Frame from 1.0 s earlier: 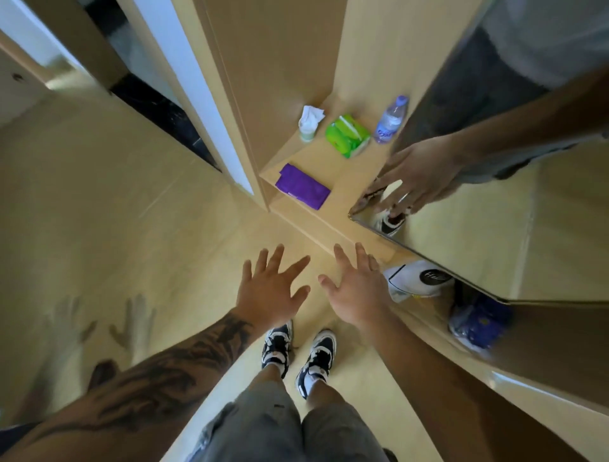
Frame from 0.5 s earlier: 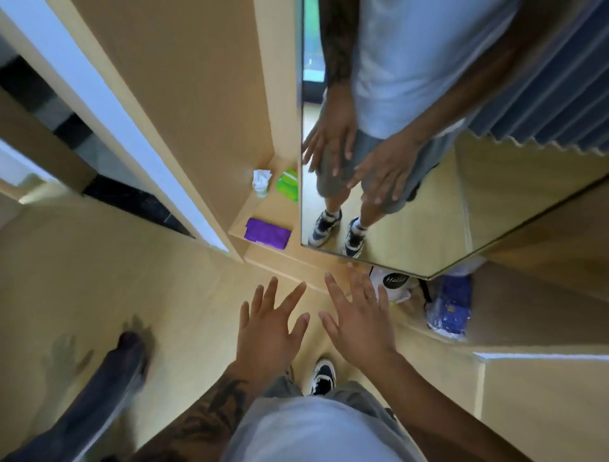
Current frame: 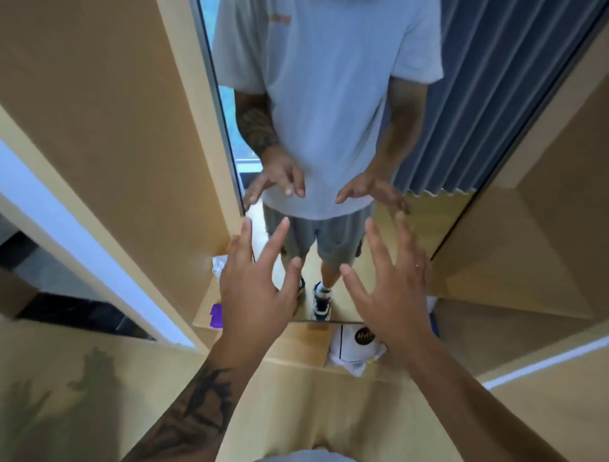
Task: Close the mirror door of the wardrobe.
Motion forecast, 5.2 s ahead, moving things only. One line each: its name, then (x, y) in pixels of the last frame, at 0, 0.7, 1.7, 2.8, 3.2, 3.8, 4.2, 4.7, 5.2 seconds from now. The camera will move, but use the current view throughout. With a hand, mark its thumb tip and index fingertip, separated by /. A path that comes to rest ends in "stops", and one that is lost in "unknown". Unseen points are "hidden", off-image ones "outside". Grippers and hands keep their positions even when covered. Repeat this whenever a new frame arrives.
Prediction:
full-length metal-framed mirror door: (352, 124) (385, 31) (412, 31) (353, 25) (359, 27) (368, 29) (366, 24) (364, 24) (362, 10)
left hand: (296, 259)/(284, 220) (274, 93)/(251, 14) (315, 102)/(280, 48) (330, 283)/(334, 187) (337, 256)/(325, 177) (341, 216)/(347, 151) (345, 198)/(339, 121) (346, 181)/(344, 108) (347, 167)/(342, 100)
right hand: (346, 265)/(371, 220) (460, 88)/outside (516, 118)/outside (329, 184)/(367, 49) (319, 167)/(372, 47) (339, 169)/(382, 57) (348, 149)/(382, 44) (352, 127)/(381, 34) (352, 115)/(378, 21)

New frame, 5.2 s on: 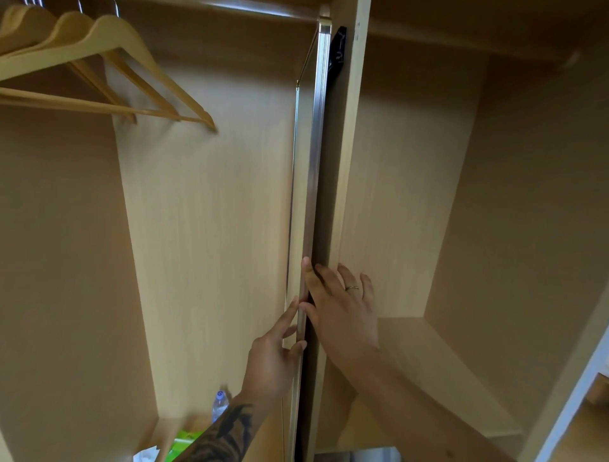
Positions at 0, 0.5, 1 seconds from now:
full-length metal-framed mirror door: (302, 250) (305, 253) (314, 276)
left hand: (303, 341)/(293, 293) (301, 331)/(293, 293) (270, 387)/(264, 336)
right hand: (302, 305)/(312, 255) (301, 309)/(311, 253) (297, 333)/(308, 284)

